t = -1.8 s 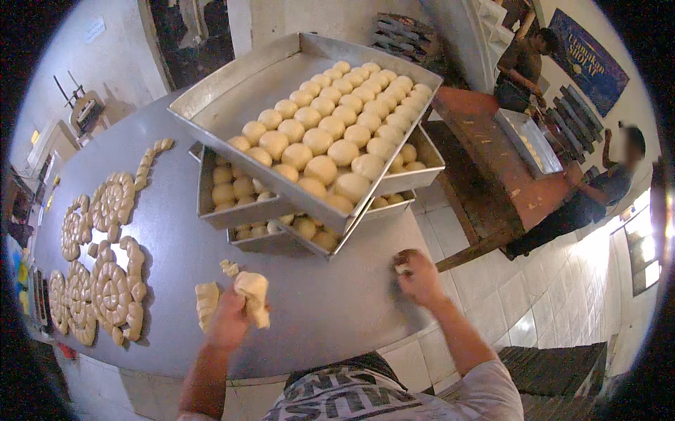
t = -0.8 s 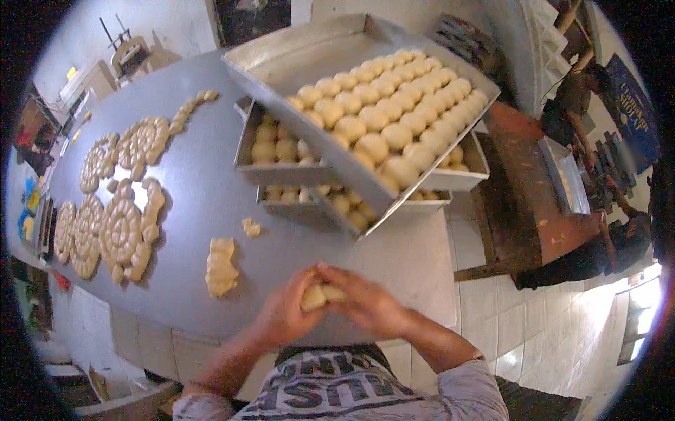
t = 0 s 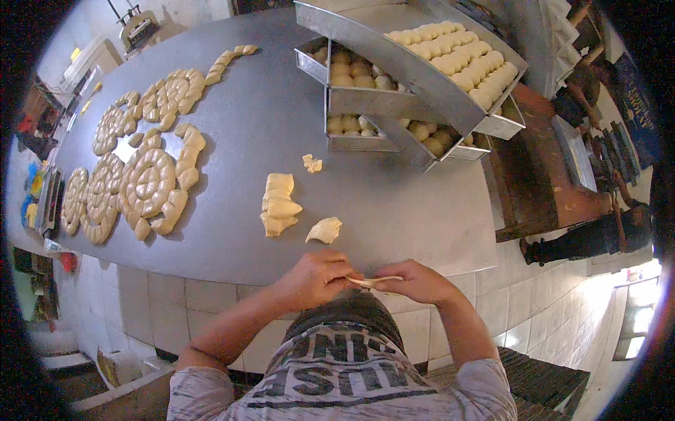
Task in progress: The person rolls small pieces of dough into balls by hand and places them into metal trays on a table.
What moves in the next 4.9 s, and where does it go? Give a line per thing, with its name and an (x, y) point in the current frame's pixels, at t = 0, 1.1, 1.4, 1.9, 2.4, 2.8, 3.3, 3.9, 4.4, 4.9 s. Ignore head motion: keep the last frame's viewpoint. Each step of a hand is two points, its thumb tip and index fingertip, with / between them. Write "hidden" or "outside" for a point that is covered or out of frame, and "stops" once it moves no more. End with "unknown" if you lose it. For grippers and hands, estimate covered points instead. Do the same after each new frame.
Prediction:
soft dough lump: (371, 281) (465, 187) (484, 149) (521, 43) hidden hidden hidden hidden hidden hidden
torn dough piece: (324, 229) (334, 234) (368, 201) (335, 222) (277, 250) (414, 248) hidden hidden (525, 58) (374, 28)
pale dough piece: (280, 206) (280, 206) (280, 206) (280, 206) (280, 206) (280, 206) (265, 206) (191, 180) (249, 160) (352, 205)
pale dough piece: hidden hidden hidden hidden hidden hidden (286, 184) (260, 188) (267, 193) (267, 193)
left hand: (349, 284)/(356, 277) (333, 230)/(329, 226) (373, 207)/(369, 199) (343, 233)/(334, 217) (298, 243)/(280, 229) (290, 242)/(268, 218) (257, 215)/(252, 203) (177, 181)/(178, 169) (271, 166)/(236, 130) (351, 224)/(345, 187)
right hand: (377, 287)/(372, 283) (457, 183)/(466, 175) (457, 190)/(463, 182) (540, 39)/(528, 20) outside (418, 239)/(414, 220) (435, 193)/(444, 191) (447, 195)/(457, 188) (543, 57)/(536, 39) (433, 55)/(409, 33)

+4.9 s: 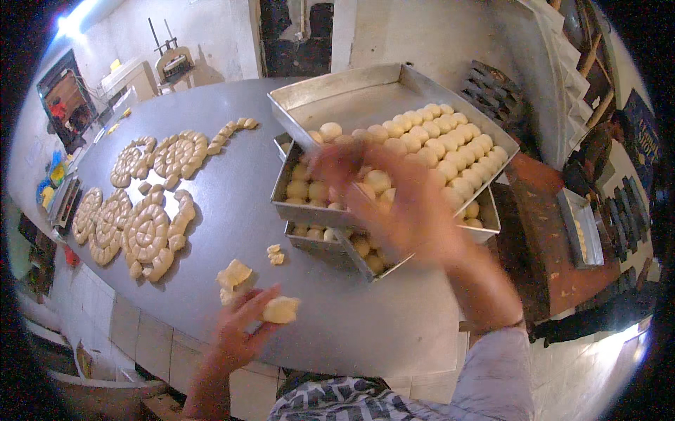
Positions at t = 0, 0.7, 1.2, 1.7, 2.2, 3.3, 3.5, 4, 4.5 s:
pale dough piece: (281, 309) (323, 358) (361, 342) (393, 325) (419, 310) hidden hidden hidden hidden
pale dough piece: (228, 296) (228, 296) (228, 296) (229, 299) (270, 326) (285, 310) (348, 336) (392, 325) (439, 255)
pale dough piece: (234, 274) (234, 274) (234, 274) (234, 274) (234, 274) (234, 274) (234, 274) (226, 286) (215, 301)
left hand: (279, 324)/(275, 294) (296, 354)/(302, 350) (282, 255)/(286, 240) (246, 301)/(229, 278) (274, 325)/(280, 321) (288, 326)/(280, 300) (291, 330)/(296, 312) (225, 298)/(222, 281) (228, 302)/(222, 298)
right hand: (334, 193)/(324, 160) (325, 363)/(326, 358) (389, 323)/(397, 301) (383, 290)/(396, 283) (413, 308)/(421, 301) (317, 262)/(295, 233) (363, 326)/(357, 311) (391, 321)/(401, 311) (400, 286)/(409, 281)

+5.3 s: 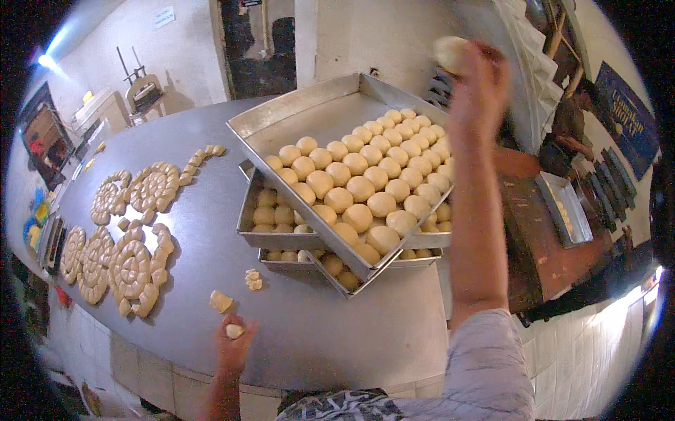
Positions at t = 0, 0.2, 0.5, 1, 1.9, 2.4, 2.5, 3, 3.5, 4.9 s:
pale dough piece: (234, 330) (255, 328) hidden hidden (453, 265) hidden hidden hidden hidden hidden
small dough chunk: (220, 301) (220, 301) (220, 301) (228, 305) (204, 321) (246, 327) (264, 322) (360, 329) hidden hidden
left hand: (250, 327)/(240, 325) (249, 326)/(244, 313) (286, 354)/(304, 344) (227, 307)/(223, 297) (219, 319)/(211, 318) (247, 335)/(242, 322) (262, 337)/(256, 315) (222, 329)/(229, 328) (230, 324)/(232, 317) (282, 307)/(278, 295)
right hand: (466, 50)/(463, 42) (345, 101)/(349, 97) (297, 344)/(279, 329) (329, 349)/(336, 331) (459, 266)/(456, 244) (363, 63)/(362, 60) (354, 171)/(352, 151) (361, 305)/(373, 293) (346, 325)/(355, 318) (382, 47)/(377, 36)

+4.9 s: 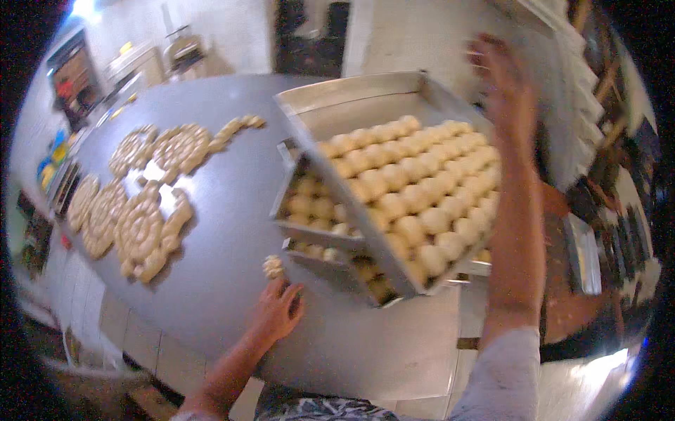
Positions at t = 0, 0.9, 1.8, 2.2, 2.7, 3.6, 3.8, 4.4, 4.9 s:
cut dough segment: hidden hidden (222, 296) (206, 322) (206, 322) (213, 310) (174, 312) (192, 306) (203, 297)
segmented dough strip: (230, 129) (249, 123) (227, 276) (217, 306) stops
rounded dough segment: hidden hidden (243, 283) (231, 300) stops
small dough cube: (256, 122) (256, 122) (256, 122) (256, 122) (272, 147) (317, 317) (333, 362) (387, 358) (447, 345)
left hand: (301, 300)/(300, 287) (250, 134)/(249, 113) (203, 293)/(221, 282) (256, 150)/(258, 139) (273, 166)/(275, 158) (217, 319)/(210, 295) (182, 319)/(179, 302) (194, 315)/(190, 305) (225, 297)/(216, 294)
right hand: (479, 55)/(473, 42) (276, 343)/(292, 323) (294, 333)/(300, 321) (290, 336)/(300, 316) (285, 333)/(297, 314) (323, 324)/(333, 305) (332, 355)/(341, 342) (352, 328)/(360, 323) (451, 344)/(451, 323)

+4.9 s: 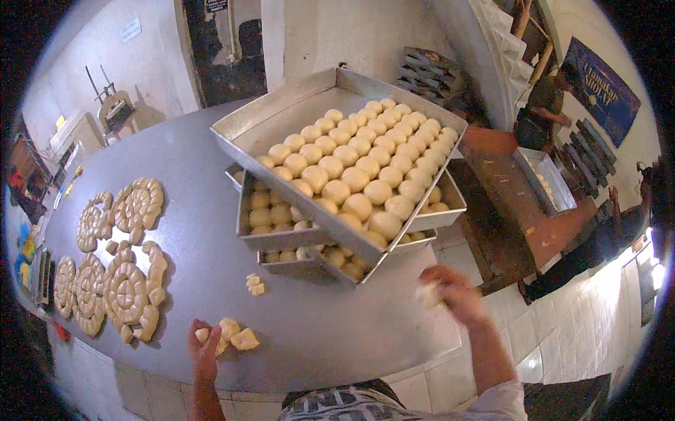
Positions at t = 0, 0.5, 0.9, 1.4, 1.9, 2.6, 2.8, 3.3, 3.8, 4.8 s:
cut dough segment: (202, 336) (250, 359) (299, 346) (355, 326) (401, 304) (441, 280) (464, 120) hidden hidden hidden
segmented dough strip: (219, 340) (219, 340) (219, 340) (232, 332) (154, 331) (241, 330) (244, 336) (243, 343) (358, 353) (384, 320)
torn dough piece: hidden hidden hidden hidden hidden hidden hidden hidden (205, 358) (214, 328)
left hand: (221, 328)/(212, 329) (237, 351)/(239, 339) (290, 362)/(306, 350) (242, 342)/(229, 324) (163, 330)/(160, 324) (248, 337)/(243, 321) (250, 340)/(243, 325) (248, 356)/(237, 343) (216, 361)/(210, 352) (229, 323)/(219, 320)
right hand: (435, 293)/(427, 275) (366, 71)/(370, 72) (306, 354)/(285, 340) (337, 329)/(341, 317) (384, 303)/(392, 295) (446, 282)/(439, 262) (480, 123)/(468, 97) (392, 50)/(389, 45) (357, 357)/(350, 339) (381, 323)/(385, 312)

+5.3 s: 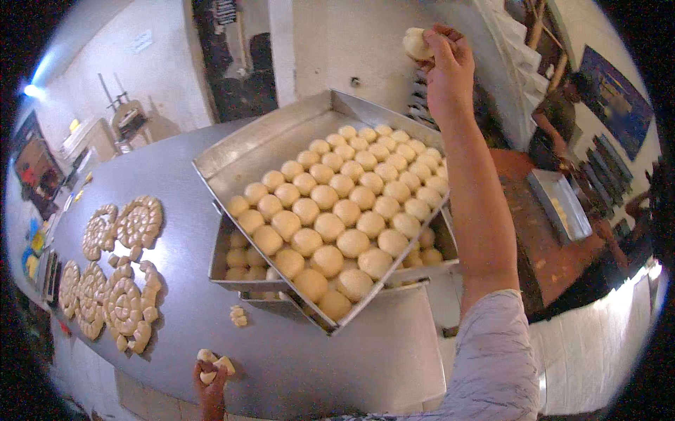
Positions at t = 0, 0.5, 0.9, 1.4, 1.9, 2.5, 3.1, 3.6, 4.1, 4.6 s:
torn dough piece: (208, 374) (244, 375) (333, 390) (373, 353) (414, 256) (454, 36) hidden hidden hidden hidden
rounded dough segment: (206, 357) (206, 357) (202, 357) (214, 373) (213, 363) (223, 364) (278, 380) (334, 365) (375, 350) (370, 354)
squarish dough segment: (225, 366) (225, 366) (225, 366) (227, 367) (232, 367) (242, 361) (279, 385) (185, 395) (180, 384) (228, 356)
left hand: (218, 369)/(209, 360) (247, 383)/(239, 366) (225, 369)/(226, 358) (227, 377)/(219, 362) (227, 367)/(221, 358) (233, 370)/(227, 357) (269, 382)/(275, 367) (199, 390)/(192, 392) (190, 382)/(186, 376) (238, 362)/(227, 353)
right hand: (424, 42)/(427, 35) (350, 133)/(331, 127) (329, 397)/(325, 376) (357, 351)/(368, 345) (353, 354)/(359, 342) (443, 56)/(451, 46) (298, 387)/(285, 369) (307, 369)/(310, 355) (367, 344)/(377, 337) (372, 354)/(377, 340)

